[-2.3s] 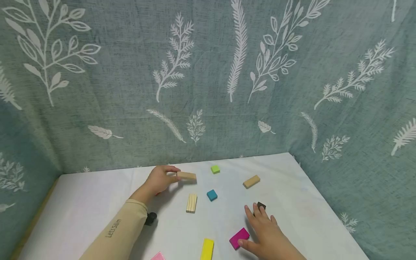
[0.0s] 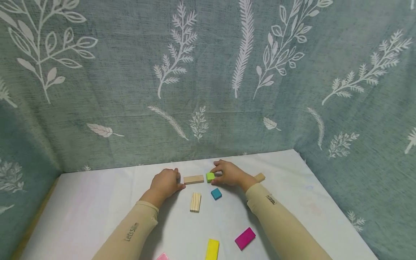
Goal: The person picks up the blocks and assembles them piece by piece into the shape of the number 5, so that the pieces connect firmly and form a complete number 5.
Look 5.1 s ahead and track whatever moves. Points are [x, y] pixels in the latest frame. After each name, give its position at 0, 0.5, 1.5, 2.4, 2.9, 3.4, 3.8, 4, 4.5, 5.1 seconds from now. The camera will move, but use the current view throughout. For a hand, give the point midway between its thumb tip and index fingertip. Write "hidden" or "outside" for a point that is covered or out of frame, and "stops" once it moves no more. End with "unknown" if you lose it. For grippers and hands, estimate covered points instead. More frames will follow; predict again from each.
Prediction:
plain wooden rectangular block: [194, 179] [194, 179] [206, 179] stops
small lime green block: [211, 177] [207, 177] [220, 177] stops
striped pale wooden block: [196, 202] [196, 202] [196, 202] [196, 202] [193, 197] [190, 187] [193, 185] stops
left hand: [178, 180] [179, 185] [192, 178] [190, 201] [187, 198] [185, 188] [187, 185] stops
right hand: [206, 177] [203, 178] [215, 176] [230, 190] [213, 188] [211, 187] stops

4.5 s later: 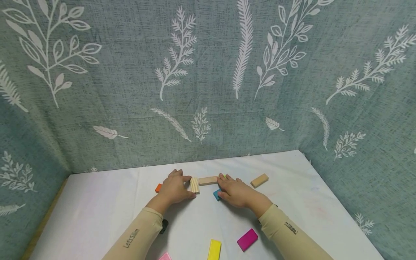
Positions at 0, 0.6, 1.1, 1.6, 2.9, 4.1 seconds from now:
light pink rectangular block: [165, 257] [165, 257] [165, 257] [165, 257] hidden [191, 199]
left hand: [189, 186] [190, 186] [162, 178] [143, 203] unknown

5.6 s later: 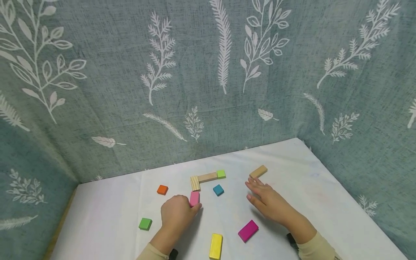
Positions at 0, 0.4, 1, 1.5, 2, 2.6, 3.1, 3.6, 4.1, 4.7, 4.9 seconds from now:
small teal blue block: [218, 190] [218, 190] [218, 190] [218, 190] [218, 190] [218, 190] [219, 191] [226, 218] stops
left hand: [189, 210] [193, 211] [195, 209] [193, 202] [191, 185] stops
right hand: [241, 189] [240, 190] [239, 191] [240, 192] [234, 196] [206, 204] [208, 208] [223, 219] [250, 173] [249, 177] [244, 176]

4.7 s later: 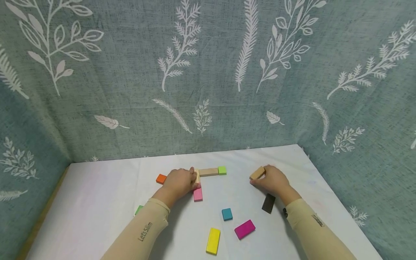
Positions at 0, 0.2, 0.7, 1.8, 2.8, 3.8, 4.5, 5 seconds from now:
plain wooden rectangular block: [258, 173] [253, 174] [239, 179] [216, 194] stops
right hand: [251, 176] [247, 175] [234, 183] [212, 202] [212, 202] [217, 198] [233, 208] [221, 209]

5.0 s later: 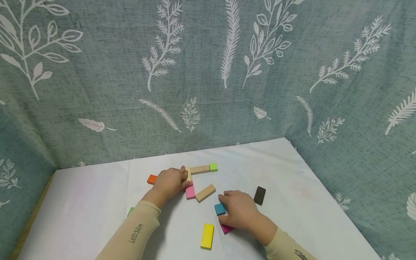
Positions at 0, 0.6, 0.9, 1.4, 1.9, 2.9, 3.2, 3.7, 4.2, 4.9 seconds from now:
small teal blue block: [220, 209] [220, 209] [219, 209] [220, 207] [228, 190] [222, 187] stops
right hand: [213, 206] [215, 207] [214, 206] [215, 206] [222, 193] [217, 189] [217, 187] [216, 189] [216, 192] [249, 190]

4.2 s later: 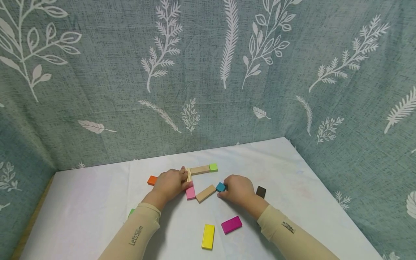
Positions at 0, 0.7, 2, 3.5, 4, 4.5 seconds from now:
dark brown rectangular block: [261, 192] [262, 193] [254, 196] [231, 200] stops
right hand: [217, 192] [250, 189] [248, 194] [226, 199] stops

